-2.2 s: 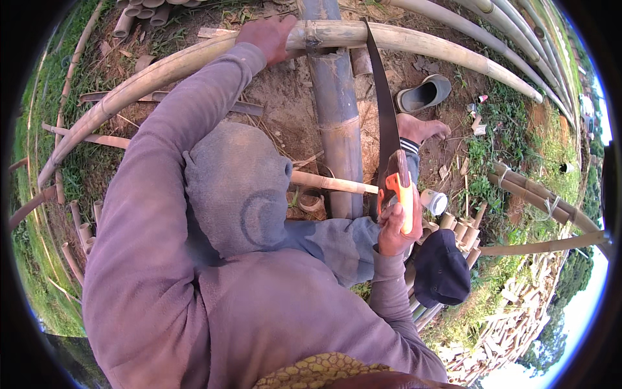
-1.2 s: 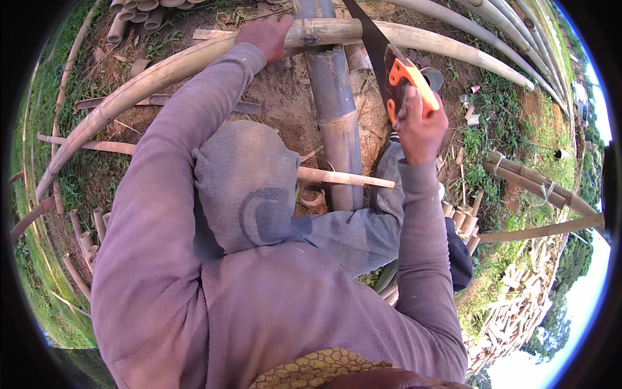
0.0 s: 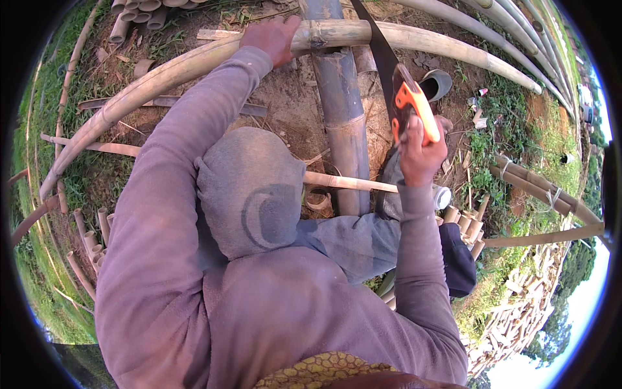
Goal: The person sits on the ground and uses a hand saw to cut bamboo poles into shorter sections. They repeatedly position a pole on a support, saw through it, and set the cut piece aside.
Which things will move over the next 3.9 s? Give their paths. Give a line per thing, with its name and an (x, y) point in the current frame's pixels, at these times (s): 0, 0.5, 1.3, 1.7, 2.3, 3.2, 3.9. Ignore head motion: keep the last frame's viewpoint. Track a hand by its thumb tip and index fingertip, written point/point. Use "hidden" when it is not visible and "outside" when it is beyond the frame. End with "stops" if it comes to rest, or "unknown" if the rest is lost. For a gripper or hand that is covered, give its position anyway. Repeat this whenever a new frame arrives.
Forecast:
hand saw with orange handle: (395, 78) (402, 135) (380, 29) (400, 133) (404, 125) (376, 31) (387, 85)
left hand: (299, 51)/(289, 27) (293, 49)/(287, 26) (293, 47)/(291, 23) (288, 47)/(284, 24) stops
right hand: (411, 117)/(413, 110) (411, 189)/(414, 179) (389, 53)/(391, 56) (408, 187)/(408, 179) (420, 185)/(420, 173) (386, 56)/(390, 58) (393, 126)/(396, 125)

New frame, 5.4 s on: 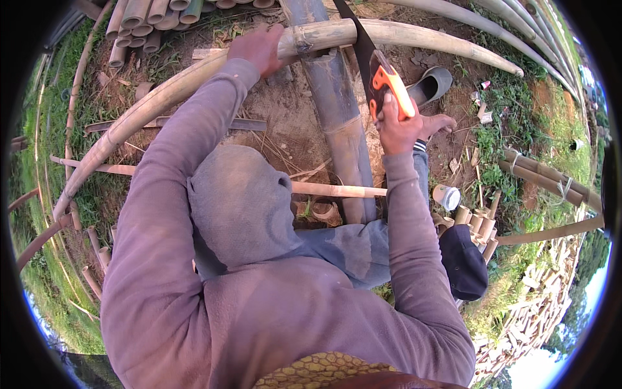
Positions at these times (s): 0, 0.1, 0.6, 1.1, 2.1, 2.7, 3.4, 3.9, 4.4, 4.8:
hand saw with orange handle: (370, 60) (357, 23) (368, 53) (375, 79) (361, 89) stops
long pale bamboo pole: (160, 97) (157, 101) (160, 97) (159, 100) (184, 77) (184, 89) (130, 132) (227, 34) outside outside
pale bamboo pole: (447, 42) (447, 43) (446, 41) (438, 38) (430, 50) stops
left hand: (283, 58)/(275, 36) (279, 56)/(271, 34) (283, 58)/(275, 34) (281, 58)/(270, 36) (268, 51)/(251, 18) (122, 114)/(135, 110) (146, 122)/(170, 98) (295, 70)/(306, 59) outside (229, 127)/(234, 114)
right hand: (384, 96)/(385, 97) (370, 46)/(372, 48) (380, 86)/(381, 89) (388, 124)/(390, 124) (378, 131)/(380, 128) (350, 98)/(378, 74) (438, 206)/(466, 187) (404, 288)/(425, 269) (315, 225)/(335, 184) (243, 126)/(250, 113)

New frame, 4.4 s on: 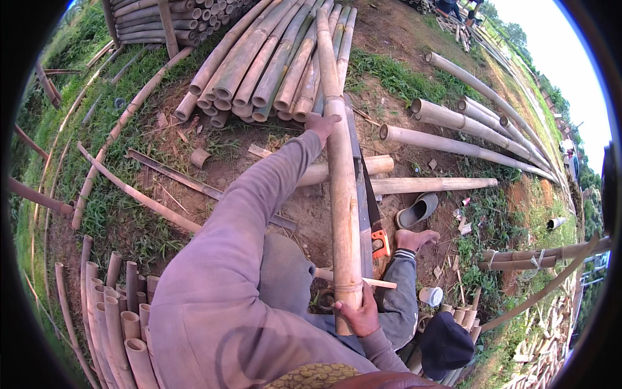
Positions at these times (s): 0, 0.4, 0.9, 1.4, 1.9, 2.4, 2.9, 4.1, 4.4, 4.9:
long pale bamboo pole: (337, 131) (315, 117) (310, 122) (312, 96) (322, 73) (336, 78) stops
pale bamboo pole: (428, 184) (428, 184) (428, 184) (428, 184) (428, 184) (428, 184) (444, 193) (379, 204) (368, 195) (345, 184)
left hand: (339, 119)/(325, 119) (286, 218)/(284, 211) (278, 255)/(285, 237) (295, 175)/(288, 170) (308, 105)/(295, 112) (355, 131)/(346, 112) (375, 198)/(380, 184) (284, 199)/(285, 195) (287, 176)/(293, 183) (201, 174)/(211, 154)
right hand: (336, 303)/(354, 278) (299, 222)/(301, 215) (285, 235)/(287, 228) (310, 207)/(325, 193) (381, 330)/(399, 320) (374, 334)/(391, 325) (374, 335)/(387, 329) (374, 323)/(385, 321) stops

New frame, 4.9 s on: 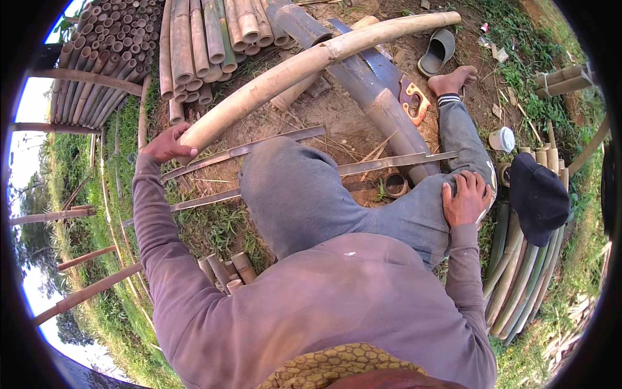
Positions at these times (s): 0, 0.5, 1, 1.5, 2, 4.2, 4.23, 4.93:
hand saw with orange handle: (391, 78) (391, 78) (391, 78) (395, 80) (391, 83) (379, 70) stops
pale bamboo pole: (311, 60) (334, 80) (321, 58) (299, 72) (318, 57) (282, 77) (279, 80) (273, 77)
left hand: (195, 153)/(197, 133) (203, 192)/(199, 167) (252, 140)/(241, 109) (240, 134)/(236, 104) (246, 122)/(250, 107) (247, 91)/(261, 87) (249, 92)/(263, 89) (255, 157)/(259, 147)
right hand: (446, 186)/(455, 176) (388, 73)/(376, 42) (340, 70)/(319, 45) (421, 113)/(428, 107) (418, 110)/(433, 104) (371, 49)/(350, 27) (372, 49)/(350, 28) (342, 76)/(329, 52)

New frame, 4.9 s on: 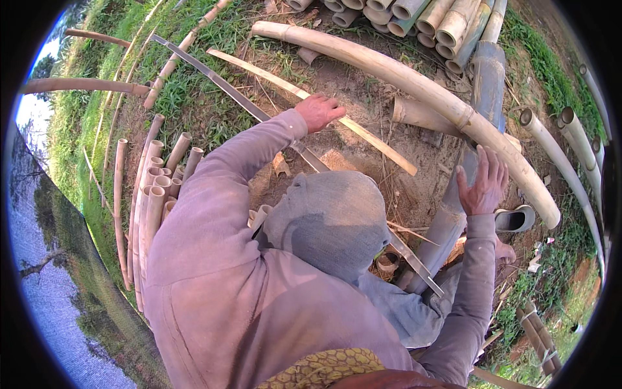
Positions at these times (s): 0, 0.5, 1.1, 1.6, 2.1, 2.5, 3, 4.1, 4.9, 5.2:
hand saw with orange handle: (483, 196) (483, 196) (483, 196) (483, 196) (467, 188) (483, 222) (475, 239) (491, 185) (497, 183) (487, 199)
pale bamboo pole: (423, 88) (423, 88) (442, 103) (454, 116) (458, 117) (452, 114) (452, 112) (451, 114) (446, 111) (443, 115)
short split bamboo strip: (321, 104) (362, 77) (381, 63) (412, 83) (392, 84) (382, 79) (382, 76) (382, 77) (338, 132) (338, 132)
left hand: (327, 116)/(339, 113) (387, 97)/(407, 97) (404, 83)/(414, 73) (427, 110)/(449, 88) (427, 117)/(443, 96) (426, 118)/(442, 95) (428, 117)/(445, 95) (432, 118)/(448, 96) (416, 114)/(429, 90) (412, 117)/(428, 93)
right hand: (464, 168)/(483, 145) (460, 162)/(471, 144) (468, 132)/(480, 119) (497, 175)/(513, 171) (454, 229)/(452, 241) (468, 271)/(474, 269) (442, 293)/(457, 291) (463, 235)/(465, 240) (471, 227)/(488, 222) (459, 241)/(477, 236)

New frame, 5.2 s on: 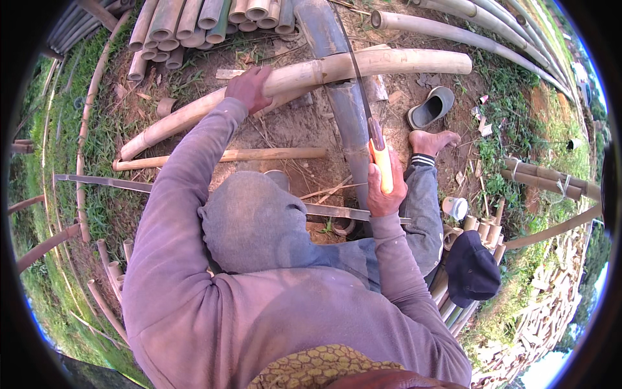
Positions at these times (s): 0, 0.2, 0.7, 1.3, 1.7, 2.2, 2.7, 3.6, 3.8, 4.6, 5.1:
hand saw with orange handle: (368, 112) (387, 113) (425, 119) (399, 125) (396, 129) (392, 130) (420, 200) (399, 162) (396, 166) (397, 169) (398, 196)
pale bamboo pole: (296, 76) (301, 73) (301, 46) (309, 61) (320, 92) (330, 91) (332, 87) (321, 88) stops
left hand: (269, 99)/(269, 70) (270, 95)/(268, 68) (256, 78)/(252, 50) (263, 93)/(261, 62) (275, 115)/(276, 85) (314, 113)/(309, 79) (313, 105)/(309, 81) stops
right hand: (374, 165)/(389, 147) (391, 174)/(410, 157) (398, 154)/(413, 143) (342, 166)/(377, 137) (372, 159)/(382, 149) (372, 164)/(377, 157) (414, 247)/(417, 246) (399, 217)/(402, 217) (395, 221)/(398, 220) (398, 217)/(398, 216) (395, 239)/(397, 239)

